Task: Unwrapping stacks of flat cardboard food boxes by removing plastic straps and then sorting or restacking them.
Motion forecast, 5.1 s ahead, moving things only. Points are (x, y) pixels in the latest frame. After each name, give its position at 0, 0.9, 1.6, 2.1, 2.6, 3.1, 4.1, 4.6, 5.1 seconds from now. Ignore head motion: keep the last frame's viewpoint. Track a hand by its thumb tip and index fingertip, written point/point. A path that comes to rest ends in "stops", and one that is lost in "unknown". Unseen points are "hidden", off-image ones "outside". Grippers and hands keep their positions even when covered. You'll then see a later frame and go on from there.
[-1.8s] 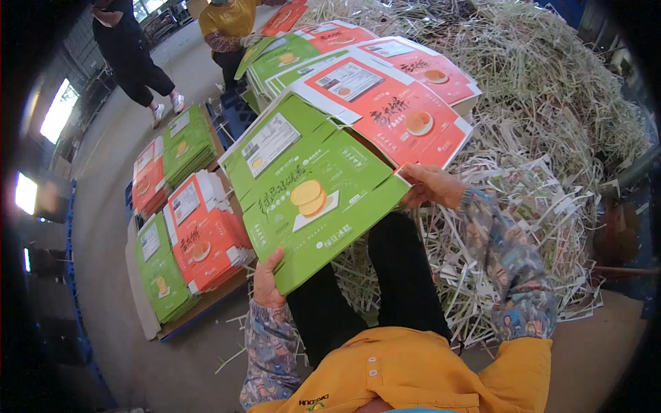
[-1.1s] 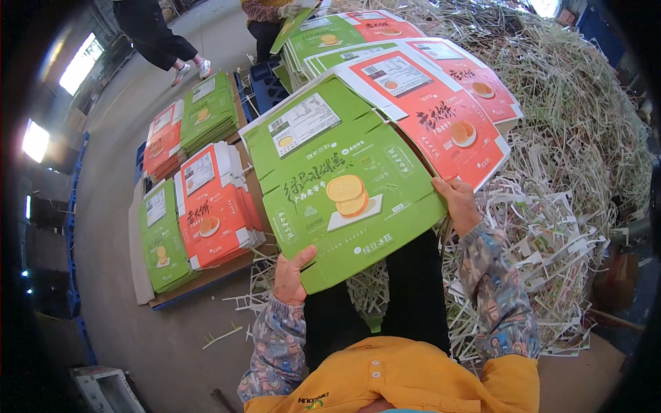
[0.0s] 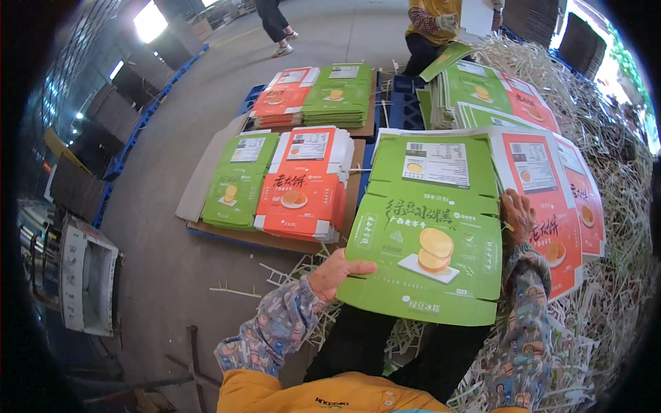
stack of green flat boxes: (430, 215) (428, 210) (431, 214) (435, 218) (436, 212) (429, 202) (428, 202) (398, 191) (275, 273)
left hand: (375, 264)/(382, 250) (361, 240)/(372, 229) (372, 263)/(382, 253) (367, 258)/(377, 250) (360, 252)/(369, 237) (353, 237)/(361, 223) (360, 216)/(367, 194) (322, 229)/(324, 211) (218, 311)/(223, 290)
right hand: (505, 210)/(506, 196) (496, 229)/(498, 203) (525, 316)/(521, 276) (499, 241)/(507, 209) (497, 189)/(499, 165) (494, 177)/(493, 161) (486, 186)/(494, 157) (491, 168)/(495, 152) (492, 169)/(496, 156)

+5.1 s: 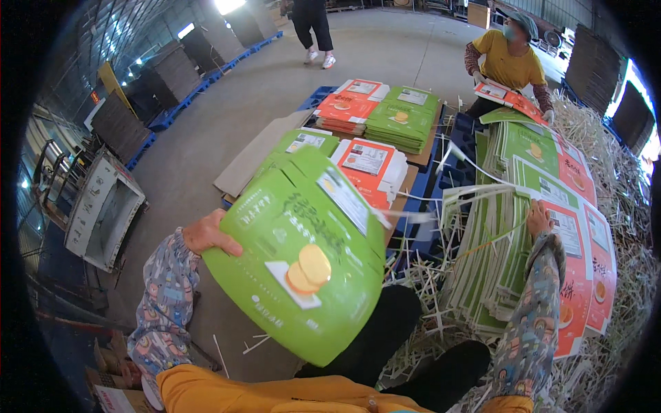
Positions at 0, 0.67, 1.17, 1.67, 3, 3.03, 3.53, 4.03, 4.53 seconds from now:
stack of green flat boxes: (310, 235) (437, 204) (494, 304) (492, 305) (495, 302) (495, 302) (494, 301) (495, 300) (495, 310)
left hand: (242, 251)/(254, 236) (296, 222)/(322, 184) (430, 321)/(442, 312) (431, 326)/(443, 318) (430, 321)/(442, 318) (430, 321)/(442, 317) (433, 317)/(443, 315) (433, 324)/(443, 318) (436, 324)/(443, 307)
right hand: (528, 212)/(535, 202) (533, 309)/(522, 301) (521, 370)/(523, 357) unknown

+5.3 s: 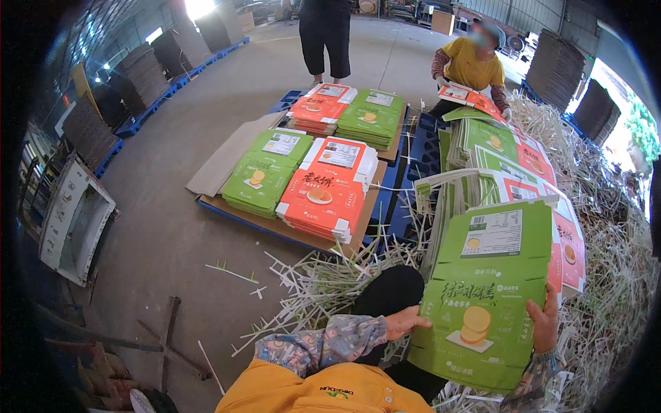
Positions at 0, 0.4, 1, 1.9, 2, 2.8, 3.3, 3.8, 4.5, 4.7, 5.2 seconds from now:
stack of green flat boxes: (485, 289) (481, 290) (478, 281) (454, 299) (454, 299) (455, 303) (455, 302) (458, 299) (462, 304) stops
small cardboard offcut: (537, 202) (518, 155) (473, 102) (402, 163) (402, 163) (330, 141) hidden hidden hidden hidden hidden
left hand: (432, 322)/(437, 312) (436, 291)/(439, 284) (385, 247)/(382, 238) (402, 175)/(410, 183) (400, 174)/(412, 180) (326, 139)/(337, 142) (319, 278)/(321, 272) (303, 378)/(309, 378) (277, 382)/(286, 380) (287, 362)/(295, 355) (388, 237)/(385, 180)
right hand: (532, 305)/(540, 280) (524, 330)/(536, 298) (530, 331)/(545, 297) (505, 347)/(508, 324) (504, 348)/(509, 325) (505, 350)/(509, 328) (504, 349)/(511, 324) (507, 343)/(512, 317) (503, 348)/(512, 320) (501, 349)/(511, 322) (499, 351)/(509, 329)

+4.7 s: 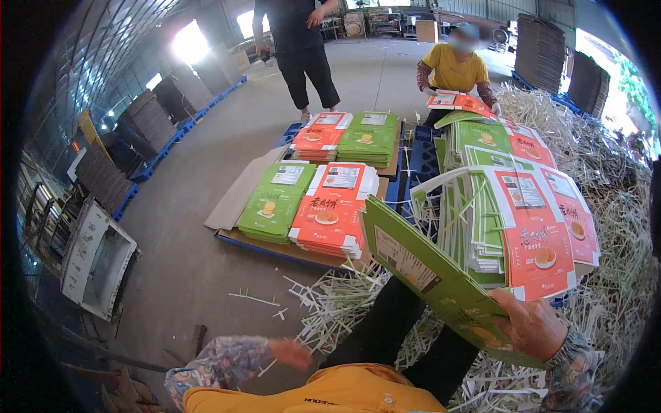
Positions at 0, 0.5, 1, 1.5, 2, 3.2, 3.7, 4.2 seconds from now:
stack of green flat boxes: (444, 287) (440, 287) (441, 282) (440, 282) (439, 281) (444, 275) (452, 271) (532, 224)
left hand: (305, 368)/(313, 362) (372, 236)/(365, 189) (379, 238)/(380, 215) (380, 239)/(378, 224) (380, 241)/(379, 221) (391, 231)/(391, 217) (383, 202)/(375, 177) (430, 252)/(443, 251)
right hand: (493, 326)/(498, 297) (490, 328)/(495, 303) (496, 316)/(504, 286) (500, 312)/(508, 291) (487, 300)/(496, 286) (499, 303)/(515, 284) (509, 290)/(519, 272) (581, 246)/(578, 240)

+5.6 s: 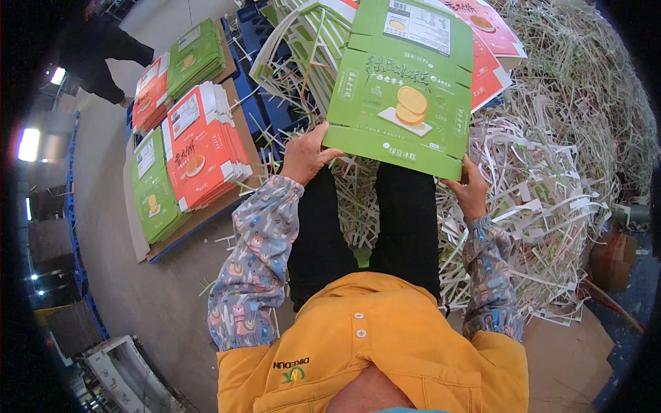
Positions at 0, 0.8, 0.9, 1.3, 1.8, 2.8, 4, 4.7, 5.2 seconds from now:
stack of green flat boxes: (407, 81) (398, 89) (393, 89) (393, 81) (201, 76) (113, 190) (151, 185) stops
stack of red flat boxes: (483, 67) (483, 67) (483, 67) (483, 67) (483, 67) (483, 67) (483, 67) (419, 30) (409, 84)
bunch of long cardboard trim strips: hidden hidden hidden hidden hidden hidden (468, 121) (454, 114) (421, 183)
left hand: (338, 151)/(329, 124) (371, 142)/(372, 134) (370, 143)/(366, 129) (344, 159)/(336, 134) (186, 218)/(174, 196) (131, 216)/(130, 215) (183, 231)/(177, 231) (321, 114)/(331, 115) (366, 129)/(371, 120)
right hand: (443, 181)/(460, 153) (448, 162)/(440, 157) (443, 160)/(431, 152) (429, 142)/(413, 132) (304, 91)/(301, 65) (338, 135)/(341, 138) (488, 124)/(493, 124) (477, 92)/(465, 85) (466, 182)/(462, 174)

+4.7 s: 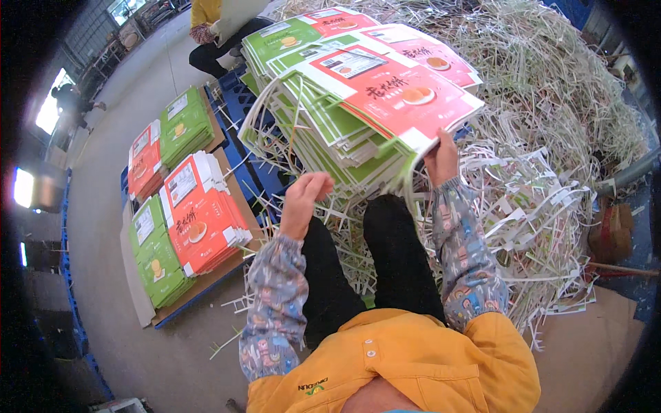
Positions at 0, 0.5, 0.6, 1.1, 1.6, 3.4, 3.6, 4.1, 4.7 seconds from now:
stack of red flat boxes: (384, 87) (379, 138) (382, 139) (375, 139) (378, 134) (387, 133) (393, 141) (403, 139) (403, 144)
bunch of long cardboard trim strips: (426, 155) (409, 221) (412, 223) (409, 220) (416, 214) (464, 235) (481, 226) (440, 253) (440, 253)
left hand: (314, 176)/(322, 175) (353, 184)/(356, 175) (351, 183)/(354, 176) (355, 186)/(355, 182) (365, 188)/(365, 179) (372, 193)/(371, 174) (360, 199)/(365, 175) (395, 197)/(395, 182) (380, 217)/(383, 229)
right hand: (442, 130)/(430, 127) (447, 211)/(443, 205) (469, 200)/(470, 196) (468, 171)/(462, 172) (446, 192)/(437, 192) (495, 164)/(488, 165) (509, 154)/(507, 150) (481, 195)/(472, 189) (441, 192)/(436, 186)

